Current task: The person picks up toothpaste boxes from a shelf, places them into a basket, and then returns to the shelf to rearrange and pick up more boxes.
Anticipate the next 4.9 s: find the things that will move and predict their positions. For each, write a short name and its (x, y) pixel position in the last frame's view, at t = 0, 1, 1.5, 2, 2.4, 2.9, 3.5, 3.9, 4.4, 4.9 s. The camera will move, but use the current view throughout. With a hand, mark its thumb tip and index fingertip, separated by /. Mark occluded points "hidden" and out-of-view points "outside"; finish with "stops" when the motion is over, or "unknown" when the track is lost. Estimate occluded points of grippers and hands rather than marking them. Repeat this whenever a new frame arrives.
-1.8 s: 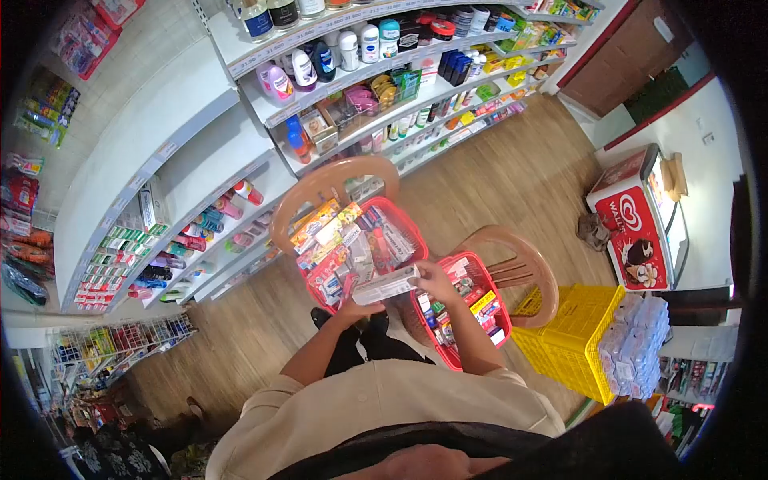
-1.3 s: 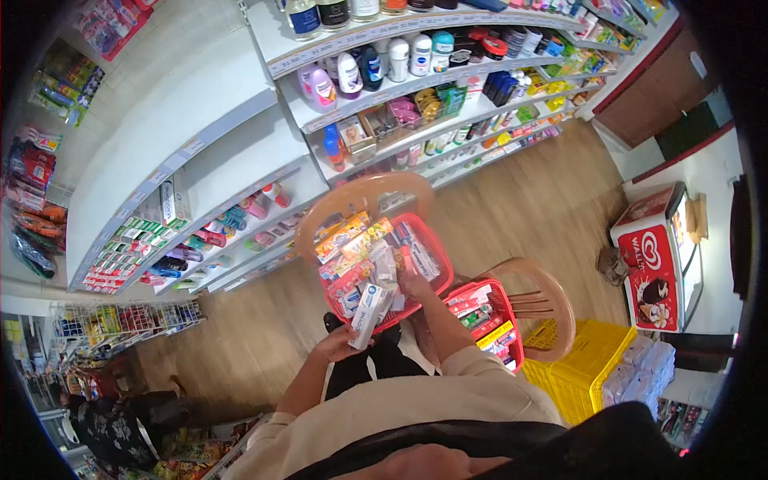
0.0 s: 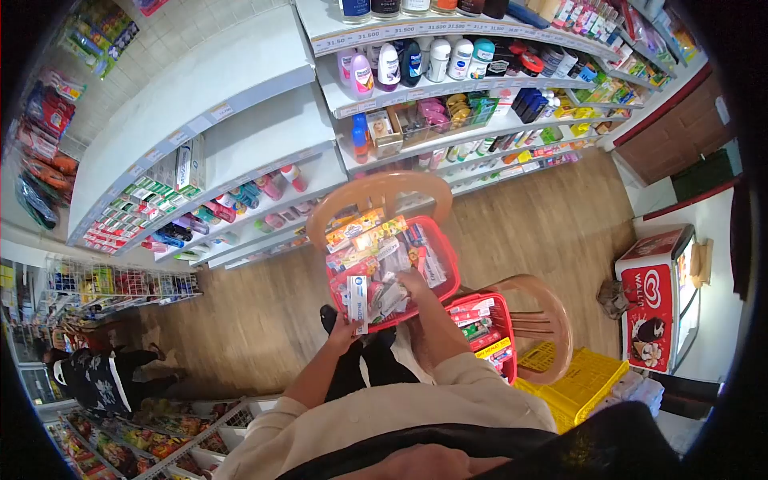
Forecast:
white and blue Sensodyne toothpaste box: (358, 304) (285, 282) (191, 282) (179, 288) (173, 278) (181, 266) (180, 273) (177, 276) stops
white and pink Sensodyne toothpaste box: (391, 292) (377, 270) (212, 260) (192, 253) (193, 214) (189, 180) (182, 174) stops
left hand: (362, 319)/(353, 307) (297, 305)/(294, 274) (199, 292)/(205, 274) (188, 295)/(191, 274) (178, 277)/(183, 267) (182, 263)/(188, 258) (182, 270)/(186, 267) (179, 273)/(183, 271) (179, 281)/(184, 278) (181, 279)/(186, 276)
right hand: (394, 274)/(394, 272) (390, 229)/(368, 230) (210, 238)/(224, 218) (187, 275)/(203, 245) (193, 231)/(205, 207) (188, 190)/(202, 179) (175, 167)/(189, 159) (174, 185)/(183, 154) (178, 187)/(180, 162) (181, 190)/(183, 164)

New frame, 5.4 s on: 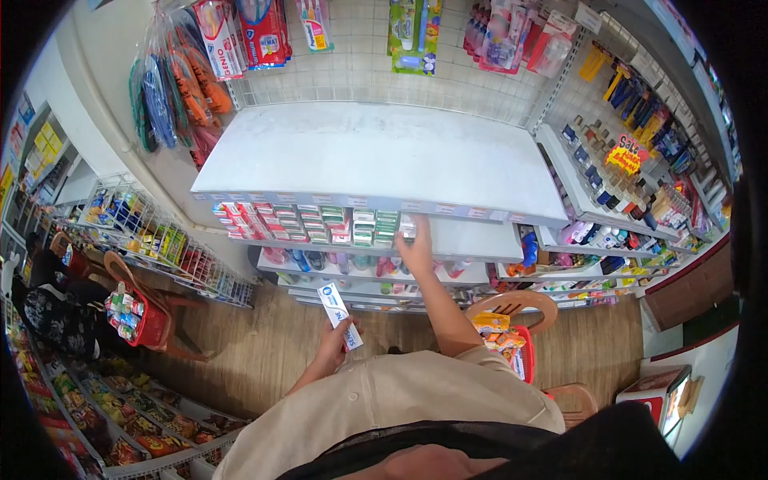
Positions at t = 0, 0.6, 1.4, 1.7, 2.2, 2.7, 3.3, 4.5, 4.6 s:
white and blue Sensodyne toothpaste box: (340, 317) (340, 317) (342, 318) (354, 314) (409, 289) (442, 243) (414, 222) stops
left hand: (349, 316)/(348, 313) (349, 317)/(349, 315) (351, 317)/(351, 315) (358, 324)/(359, 308) (379, 309)/(394, 290) (430, 271)/(425, 256) (405, 239)/(397, 225) (414, 244)/(406, 227) (415, 246)/(407, 227)
right hand: (400, 231)/(412, 213) (403, 233)/(412, 216) (401, 233)/(413, 218) (404, 243)/(422, 228) (428, 268)/(425, 257) (445, 242)/(455, 232) (427, 199)/(432, 193) (419, 213)/(415, 208) (419, 213)/(414, 209)

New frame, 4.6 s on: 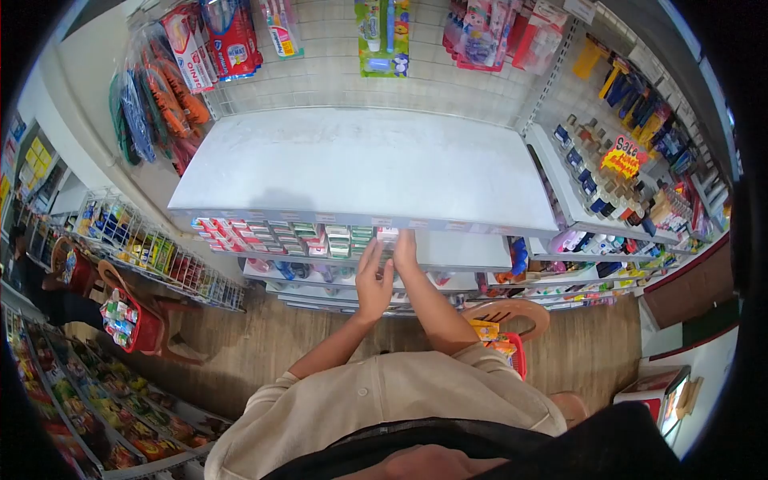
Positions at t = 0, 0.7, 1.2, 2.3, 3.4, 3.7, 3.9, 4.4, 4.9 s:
Ciptadent toothpaste box: hidden hidden hidden (516, 374) (535, 379) (507, 377) (497, 357) (449, 264) (409, 240)
Ciptadent toothpaste box: hidden hidden hidden (469, 402) (463, 390) (437, 399) (404, 402) (350, 376) (319, 354)
left hand: (390, 260)/(381, 241) (346, 385)/(343, 379) (352, 381)/(349, 373) (480, 397)/(472, 390) (473, 390)/(469, 385) (447, 392)/(449, 391) (410, 397)/(411, 398) (357, 367)/(354, 366) (326, 346)/(326, 343)
right hand: (398, 223)/(394, 218) (443, 381)/(441, 378) (503, 397)/(507, 396) (508, 385)/(510, 381) (542, 400)/(535, 397) (501, 406)/(494, 386) (489, 386)/(481, 367) (441, 280)/(439, 269) (405, 236)/(407, 244)

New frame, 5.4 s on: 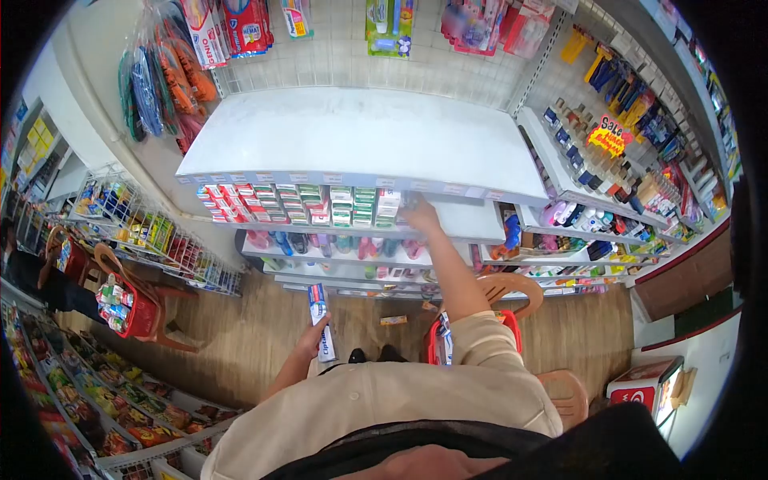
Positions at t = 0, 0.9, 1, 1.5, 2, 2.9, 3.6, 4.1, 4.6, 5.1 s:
Ciptadent toothpaste box: (322, 322) (331, 318) (335, 314) (393, 279) (433, 221) (405, 210) stops
left hand: (329, 313)/(330, 315) (338, 307)/(338, 310) (343, 303)/(344, 307) (394, 279)/(400, 269) (426, 242)/(421, 226) (403, 239)/(396, 224) (403, 242)/(399, 221) (404, 243)/(396, 221) (411, 240)/(397, 220) (410, 247)/(397, 222)
right hand: (399, 203)/(412, 195) (397, 212)/(409, 191) (396, 212)/(408, 191) (417, 276)/(416, 268) (435, 228)/(442, 214) (414, 207)/(420, 202) (415, 216)/(421, 209) (413, 212)/(422, 201) (413, 214)/(414, 209) (415, 217)/(415, 212)

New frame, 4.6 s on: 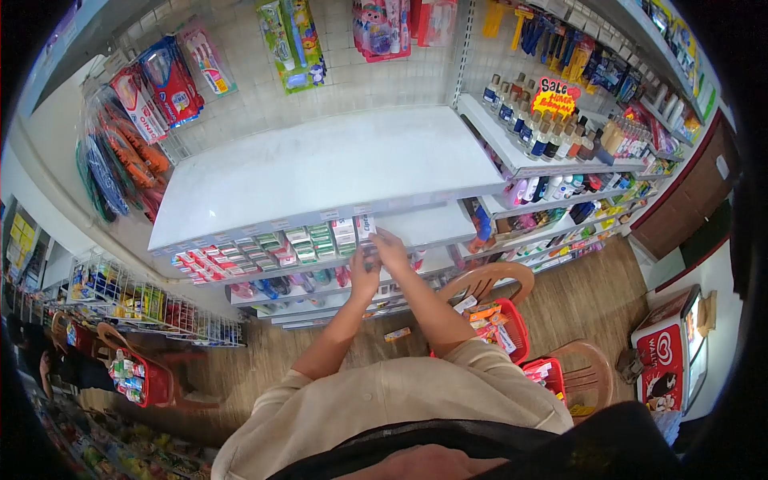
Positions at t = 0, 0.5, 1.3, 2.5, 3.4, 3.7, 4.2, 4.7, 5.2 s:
Sensodyne box with blue stripes: hidden hidden hidden hidden (494, 326) (510, 310) (470, 344) (442, 368) (418, 320)
Sensodyne box with blue stripes: hidden hidden hidden hidden (445, 344) (445, 352) (460, 349) (432, 342) (396, 332)
left hand: (378, 259)/(360, 244) (379, 266)/(360, 245) (378, 263)/(359, 244) (431, 365)/(423, 360) (453, 349)/(439, 347) (449, 354)/(448, 352) (467, 342)/(467, 338) (449, 367)/(445, 362) (401, 331)/(393, 321)
right hand: (373, 234)/(374, 228) (374, 237)/(375, 231) (375, 237)/(382, 226) (470, 322)/(465, 306) (505, 319)/(502, 310) (510, 313)/(511, 303) (476, 341)/(475, 338) (457, 341)/(452, 331) (427, 339)/(427, 306)

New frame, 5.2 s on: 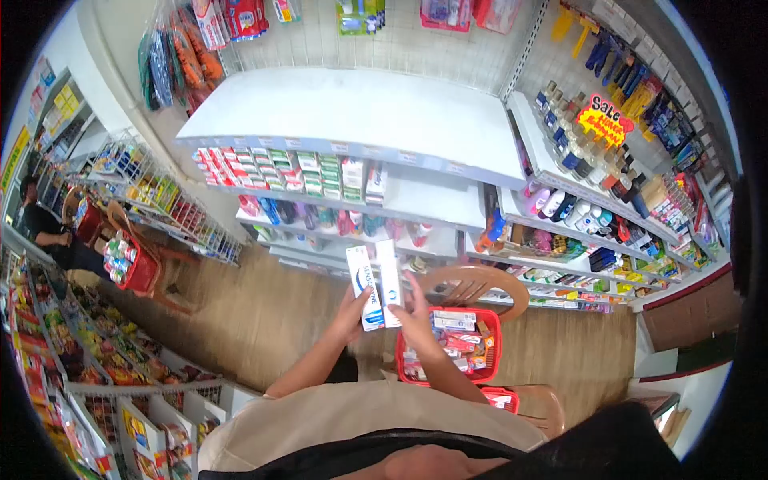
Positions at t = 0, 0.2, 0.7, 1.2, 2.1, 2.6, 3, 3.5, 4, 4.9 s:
Sensodyne box with blue stripes: (390, 283) (390, 249) (349, 252) (393, 212) (367, 171) (366, 173) (354, 171) stops
Sensodyne box with blue stripes: (365, 287) (337, 254) (310, 238) (307, 236) (312, 257) (310, 261) (308, 265) (305, 266) (309, 262) (395, 190)
left hand: (369, 287)/(368, 277) (342, 252)/(346, 248) (306, 229)/(322, 232) (308, 224)/(315, 227) (314, 249)/(322, 253) (311, 252)/(316, 253) (310, 257)/(315, 258) (307, 260)/(312, 262) (311, 256)/(316, 257) (372, 206)/(371, 197)
right hand: (391, 306)/(404, 273) (382, 269)/(394, 244) (351, 278)/(355, 235) (404, 216)/(403, 210) (384, 148)/(382, 151) (379, 151)/(388, 149) (346, 172)/(371, 152) (339, 170)/(358, 156) (340, 172)/(361, 154) (396, 191)/(409, 182)

